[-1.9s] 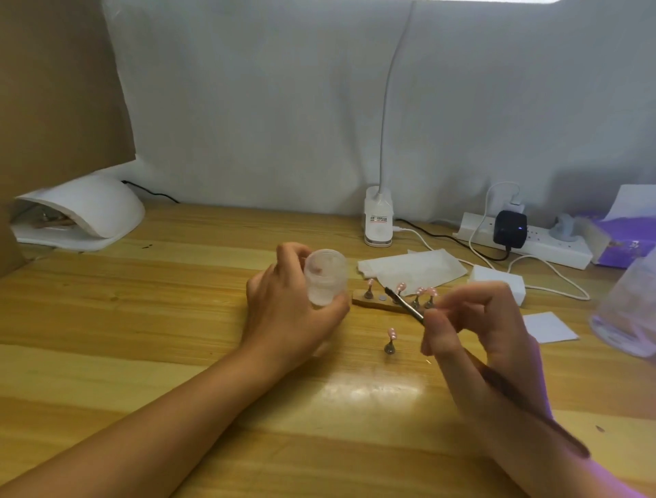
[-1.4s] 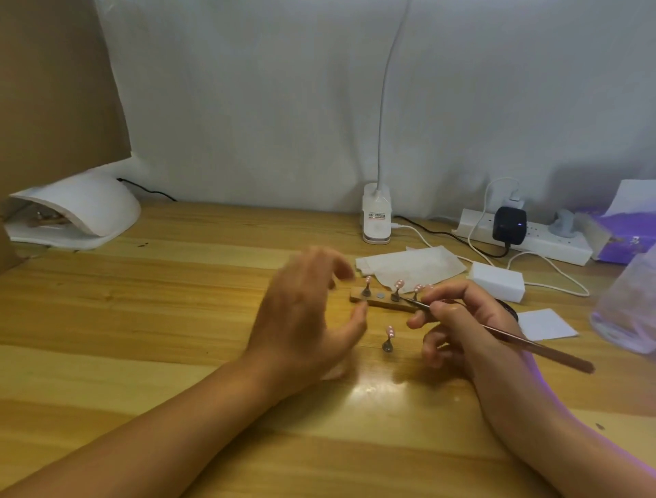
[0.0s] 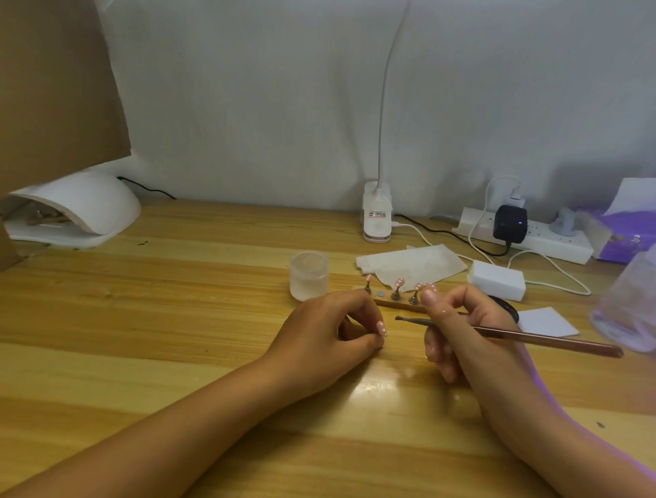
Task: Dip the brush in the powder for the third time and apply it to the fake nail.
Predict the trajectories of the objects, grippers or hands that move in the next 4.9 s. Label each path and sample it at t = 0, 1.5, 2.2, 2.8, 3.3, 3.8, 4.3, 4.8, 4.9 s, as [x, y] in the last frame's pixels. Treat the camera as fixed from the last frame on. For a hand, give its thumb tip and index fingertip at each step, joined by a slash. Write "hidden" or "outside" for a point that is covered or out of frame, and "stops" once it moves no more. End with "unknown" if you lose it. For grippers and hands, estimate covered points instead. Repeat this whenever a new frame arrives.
rose-gold nail brush: [509, 336] [499, 343] [487, 347] [485, 351] [489, 352] [492, 351] [485, 355] [489, 352] [487, 360]
right hand: [428, 293]/[428, 315] [408, 325]/[427, 332] [397, 321]/[414, 325] [392, 331]/[410, 332] [397, 328]/[415, 332] [399, 332]/[416, 334] [394, 330]/[405, 325] [396, 323]/[410, 324] [390, 336]/[405, 335]

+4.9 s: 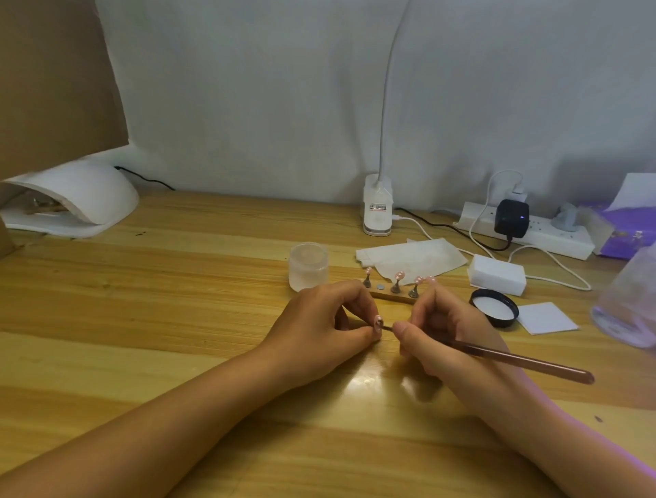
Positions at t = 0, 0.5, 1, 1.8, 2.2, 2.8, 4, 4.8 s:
rose-gold nail brush: [487, 353] [487, 353] [491, 354] [485, 351] [500, 330] [493, 336] [493, 349] [490, 354]
right hand: [389, 328]/[405, 328] [388, 334]/[405, 335] [395, 336]/[412, 334] [389, 325]/[404, 318] [407, 304]/[423, 316] [399, 312]/[416, 319] [397, 323]/[415, 330] [392, 324]/[410, 326]

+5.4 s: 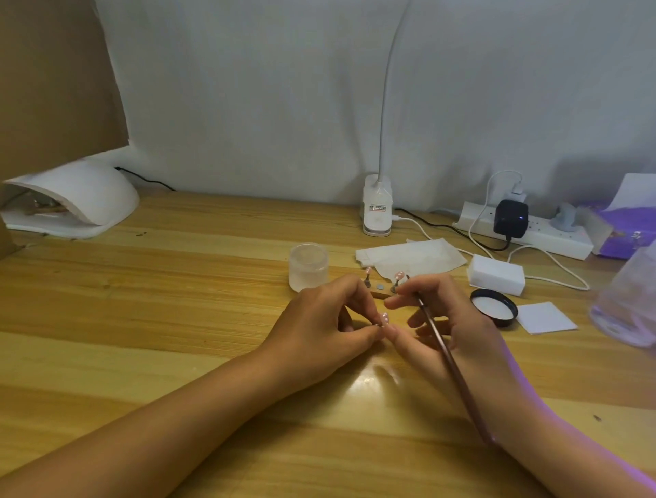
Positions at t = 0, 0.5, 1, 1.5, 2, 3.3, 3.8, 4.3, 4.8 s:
rose-gold nail brush: [449, 359] [444, 366] [451, 355] [459, 348] [454, 355] [439, 364] stops
pink fake nail on metal stand: [384, 319] [388, 322] [399, 319] [410, 309] [407, 312] [397, 311] stops
wooden nail holder strip: [383, 293] [383, 293] [390, 293] [394, 291] [390, 294] [405, 318] [410, 319] stops
left hand: [387, 333]/[377, 316] [393, 336]/[381, 317] [396, 331]/[374, 267] [380, 316]/[369, 273] [382, 315]/[369, 300] [373, 320]/[371, 304] [375, 318]/[376, 306] [377, 320]/[379, 307] [379, 323]/[379, 310]
right hand: [382, 330]/[397, 293] [385, 332]/[394, 299] [397, 323]/[406, 293] [406, 311]/[418, 278] [403, 316]/[416, 282] [398, 323]/[401, 286] stops

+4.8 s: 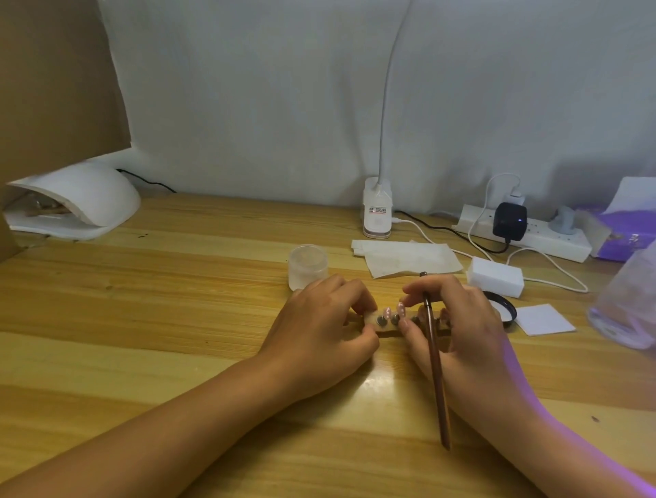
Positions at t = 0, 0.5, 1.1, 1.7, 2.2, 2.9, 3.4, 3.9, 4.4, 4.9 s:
rose-gold nail brush: [436, 360] [485, 365] [514, 328] [513, 324] [517, 329] [494, 343] [505, 339] [490, 338] [489, 343] [489, 344]
pink fake nail on metal stand: [398, 314] [397, 295] stops
wooden nail holder strip: [411, 322] [400, 312] stops
left hand: [379, 324]/[379, 312] [384, 320]/[382, 298] [381, 322]/[377, 316] [380, 321]/[380, 315] [385, 333]/[387, 326] stops
right hand: [396, 325]/[400, 291] [435, 294]/[416, 275] [447, 295]/[417, 290] [420, 295]/[420, 312] [429, 293]/[413, 302] [398, 310]/[410, 321] [405, 309]/[419, 319] [405, 309]/[412, 310] [406, 323]/[417, 324] [402, 324]/[416, 324]

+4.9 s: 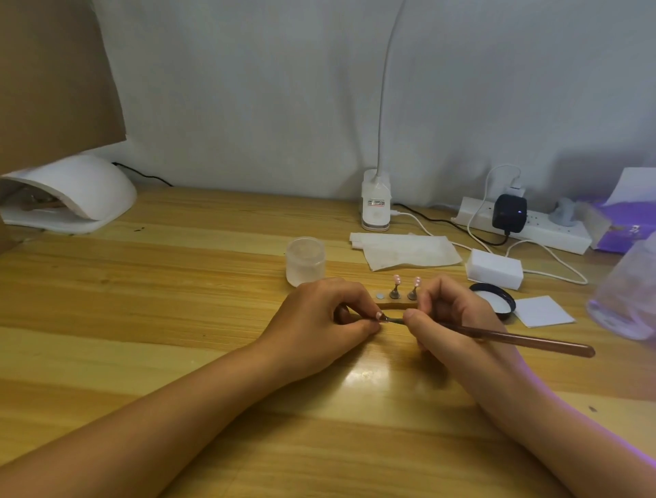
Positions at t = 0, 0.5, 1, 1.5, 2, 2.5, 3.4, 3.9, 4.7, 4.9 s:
rose-gold nail brush: [488, 335] [488, 335] [484, 328] [485, 329] [488, 329] [490, 331] [495, 342] [500, 344] [437, 365] [440, 363]
left hand: [379, 324]/[384, 319] [381, 324]/[383, 320] [380, 324]/[379, 318] [377, 323]/[380, 314] [377, 322]/[380, 314] [377, 322]/[381, 315] [377, 321]/[381, 317] [377, 322]/[380, 317] [383, 326]/[379, 296] [383, 328]/[382, 300]
right hand: [401, 316]/[414, 316] [398, 318]/[412, 317] [407, 297]/[411, 293] [401, 304]/[416, 312] [401, 311]/[415, 312] [402, 311]/[415, 313] [398, 317]/[412, 312] [402, 317]/[412, 313] [375, 325]/[380, 292] [377, 319]/[378, 295]

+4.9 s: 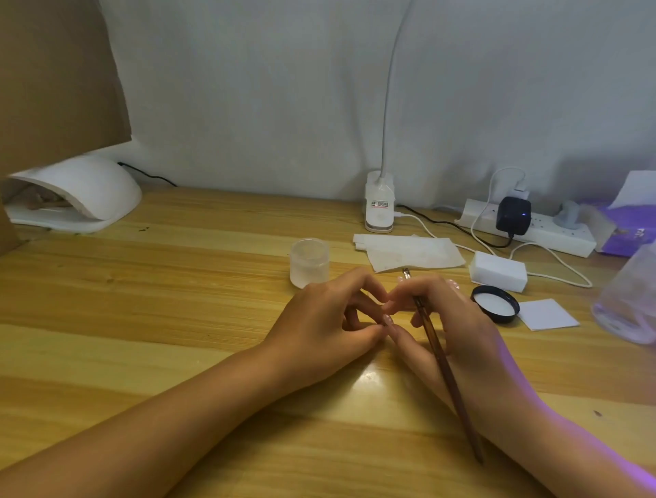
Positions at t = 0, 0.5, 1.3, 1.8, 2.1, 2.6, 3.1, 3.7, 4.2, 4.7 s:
rose-gold nail brush: [444, 366] [447, 364] [451, 366] [455, 358] [448, 365] [444, 365] [440, 363] [437, 352] [431, 363] [441, 361]
pink fake nail on metal stand: [400, 290] [400, 290] [400, 290] [400, 290] [400, 290] [400, 290] [400, 290] [401, 311] [392, 322] [393, 310]
pink fake nail on metal stand: [387, 320] [384, 318] [398, 320] [409, 315] [399, 319] [393, 314] [393, 315] [381, 302] stops
wooden nail holder strip: [402, 306] [402, 306] [402, 306] [403, 311] [391, 314] [415, 317] [415, 319] [413, 318] [406, 311] [406, 311]
left hand: [387, 329]/[386, 302] [388, 326]/[389, 291] [401, 330]/[391, 289] [384, 318]/[382, 306] [389, 316]/[379, 307] [385, 328]/[390, 306] [386, 329]/[391, 308] [382, 321]/[387, 302] [375, 311]/[377, 284] [391, 321]/[390, 314]
right hand: [381, 321]/[382, 297] [389, 328]/[395, 293] [392, 326]/[402, 293] [405, 320]/[415, 285] [393, 327]/[406, 288] [391, 322]/[400, 289] [393, 327]/[395, 292] [402, 321]/[404, 282] [389, 330]/[392, 290] [388, 320]/[398, 283]

